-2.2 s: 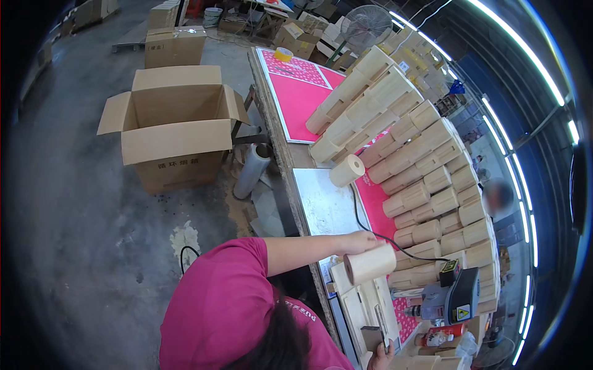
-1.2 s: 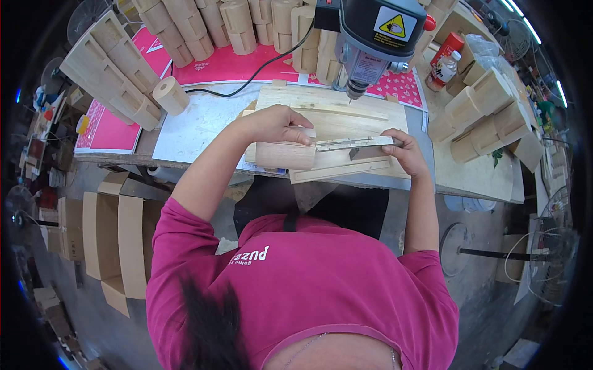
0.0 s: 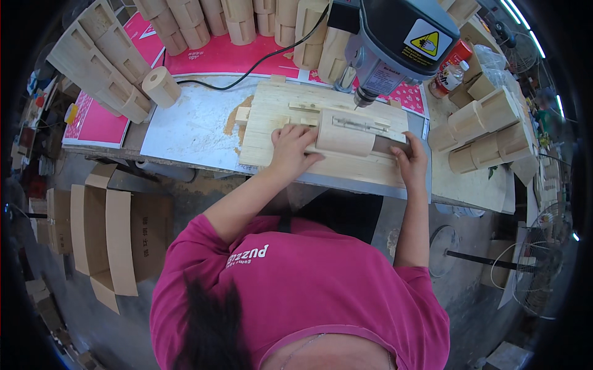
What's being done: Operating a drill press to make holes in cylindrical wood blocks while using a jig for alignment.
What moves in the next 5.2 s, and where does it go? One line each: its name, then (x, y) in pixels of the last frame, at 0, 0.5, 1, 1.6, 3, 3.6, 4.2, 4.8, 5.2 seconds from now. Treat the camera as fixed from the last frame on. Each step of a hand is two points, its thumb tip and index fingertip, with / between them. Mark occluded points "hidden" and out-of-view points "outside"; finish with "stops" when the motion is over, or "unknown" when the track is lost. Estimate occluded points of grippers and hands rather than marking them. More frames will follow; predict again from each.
grooved wooden cylinder block: (346, 133) (333, 121) (332, 123) (333, 121) (348, 125) (346, 130) (270, 164) (291, 169) (332, 161)
wooden jig with metal guide: (382, 150) (372, 134) (372, 135) (372, 134) (386, 138) (384, 142) (352, 202) (358, 186) (369, 174)
drill press feed lever with red knob: hidden hidden (453, 54) (408, 116) (447, 88) (449, 38) hidden hidden hidden
left hand: (321, 159)/(318, 131) (308, 146)/(308, 121) (307, 144)/(305, 123) (310, 142)/(307, 126) (323, 147)/(321, 124) (327, 150)/(321, 135) (248, 143)/(243, 160) (277, 145)/(269, 161) (314, 158)/(310, 153)
right hand: (392, 149)/(402, 134) (396, 131)/(403, 114) (451, 40)/(447, 38) (401, 126)/(400, 117) (451, 74)/(445, 70) (390, 141)/(394, 129) (387, 198)/(389, 185) (391, 188)/(394, 175) (378, 174)/(381, 161)

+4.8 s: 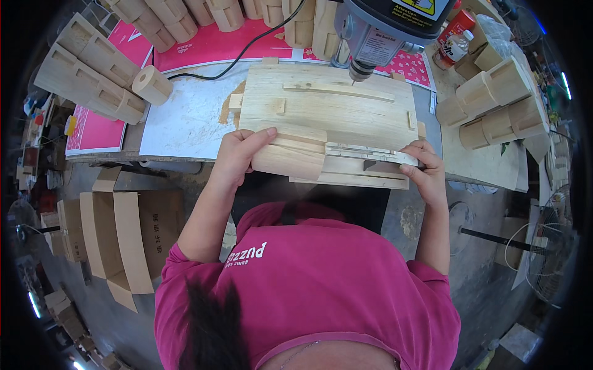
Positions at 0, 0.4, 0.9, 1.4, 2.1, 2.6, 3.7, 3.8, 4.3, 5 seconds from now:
grooved wooden cylinder block: (288, 154) (332, 142) (346, 109) (331, 100) (332, 101) (331, 101) (354, 102) (352, 103) (353, 102) (229, 143)
wooden jig with metal guide: (363, 166) (374, 154) (386, 121) (375, 110) (376, 111) (375, 110) (389, 114) (392, 114) (394, 114) (345, 182)
drill press feed lever with red knob: hidden hidden hidden hidden (434, 85) (433, 91) (413, 92) (424, 91) (463, 15) hidden
left hand: (271, 130)/(265, 148) (312, 141)/(309, 135) (323, 135)/(315, 106) (307, 127)/(304, 100) (307, 125)/(303, 109) (308, 125)/(304, 108) (328, 126)/(326, 101) (326, 127)/(324, 103) (336, 125)/(329, 106) (198, 126)/(205, 134)
right hand: (399, 168)/(401, 154) (384, 152)/(386, 139) (393, 122)/(398, 106) (423, 68)/(436, 48) (435, 88)/(432, 87) (428, 87)/(429, 87) (408, 102)/(400, 93) (426, 94)/(419, 87) (454, 12)/(443, 5) (367, 167)/(368, 163)

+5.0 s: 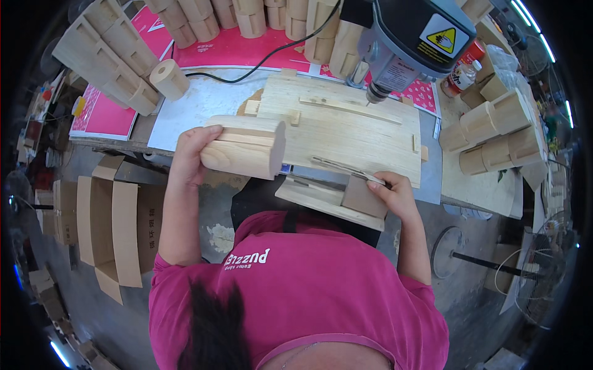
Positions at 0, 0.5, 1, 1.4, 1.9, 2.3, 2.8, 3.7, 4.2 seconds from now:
grooved wooden cylinder block: (243, 147) (288, 157) (328, 144) (343, 144) (354, 119) (339, 118) (344, 118) (351, 120) (362, 121)
wooden jig with metal guide: (347, 197) (365, 176) (376, 160) (382, 159) (393, 133) (381, 130) (384, 131) (390, 133) (400, 136)
drill press feed lever with red knob: hidden hidden hidden hidden hidden hidden (471, 68) (469, 33) (458, 88)
left hand: (215, 127)/(220, 135) (269, 130)/(269, 147) (311, 129)/(309, 136) (317, 163)/(319, 136) (327, 140)/(328, 116) (312, 140)/(311, 117) unknown
right hand: (370, 184)/(371, 180) (399, 179)/(400, 164) (397, 163)/(399, 150) (391, 159)/(396, 143) (408, 129)/(420, 110) (474, 62)/(477, 53) (468, 60)/(466, 73) (460, 17)/(458, 28) (468, 75)/(466, 80)

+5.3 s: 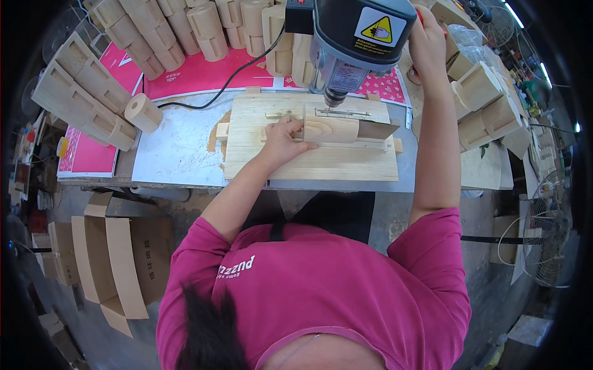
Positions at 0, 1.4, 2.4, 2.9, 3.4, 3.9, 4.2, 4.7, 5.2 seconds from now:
grooved wooden cylinder block: (331, 125) (152, 148) (125, 98) (120, 96) stops
wooden jig with metal guide: (371, 133) (339, 188) (336, 190) stops
left hand: (315, 148)/(309, 129) (131, 158)/(147, 147) (128, 89)/(115, 91) (158, 38)/(140, 41) (215, 7)/(179, 11) outside outside outside outside
right hand: (405, 11)/(403, 13) (370, 166)/(369, 165) (369, 170)/(369, 168) (368, 174)/(369, 171) (364, 180)/(365, 176) stops

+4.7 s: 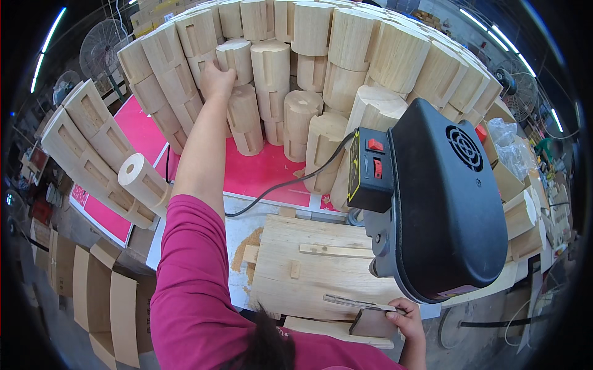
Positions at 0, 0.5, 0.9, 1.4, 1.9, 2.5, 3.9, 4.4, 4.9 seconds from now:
wooden jig with metal guide: (355, 323) (354, 323) (354, 323) (354, 323) (354, 321) (353, 321) (373, 304) (382, 300) (394, 282)
grooved wooden cylinder block: (235, 62) (238, 60) (235, 60) (233, 60) (228, 63) (237, 211) (314, 309) (347, 305) (358, 278)
left hand: (230, 70)/(216, 59) (247, 66)/(223, 48) (249, 69)/(215, 66) (248, 70)/(212, 66) (248, 67)/(208, 65) (214, 213)/(201, 157) (299, 319)/(324, 289) (333, 320)/(326, 287) (330, 299)/(330, 277)
right hand: (387, 314)/(389, 308) (386, 314)/(388, 309) (386, 315)/(388, 309) (387, 315)/(389, 309) (385, 313)/(387, 307) (386, 311)/(388, 302) (407, 302)/(406, 290) (400, 297)/(412, 279) (403, 275)/(413, 265)

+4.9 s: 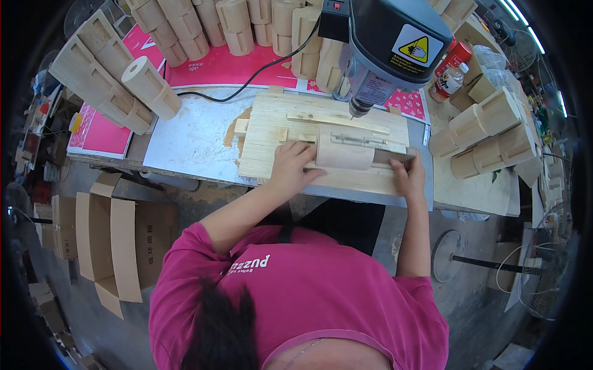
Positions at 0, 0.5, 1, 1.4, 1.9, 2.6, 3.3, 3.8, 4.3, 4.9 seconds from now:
wooden jig with metal guide: (382, 160) (372, 143) (372, 144) (371, 143) (373, 145) (386, 147) (391, 148) (379, 162) (339, 204) (353, 185)
grooved wooden cylinder block: (345, 149) (331, 134) (332, 134) (330, 134) (334, 135) (350, 137) (352, 136) (338, 150) (244, 169) (299, 174)
drill press feed lever with red knob: (451, 40) (452, 46) (452, 53) (418, 121) (447, 96) (416, 123) (460, 49) (450, 44) stops
left hand: (319, 174)/(317, 147) (307, 156)/(308, 131) (308, 156)/(307, 135) (307, 155)/(307, 134) (312, 156)/(311, 135) (325, 156)/(325, 139) (328, 157)/(326, 135) (315, 166)/(312, 150) (220, 146)/(228, 156) (282, 148)/(284, 161)
right hand: (392, 159)/(401, 151) (391, 147)/(400, 132) (445, 35)/(442, 34) (414, 133)/(411, 124) (448, 84)/(443, 90) (416, 134)/(408, 133) (445, 26)/(441, 31) (393, 162)/(397, 151) (369, 190)/(371, 183) (386, 181)/(386, 172)

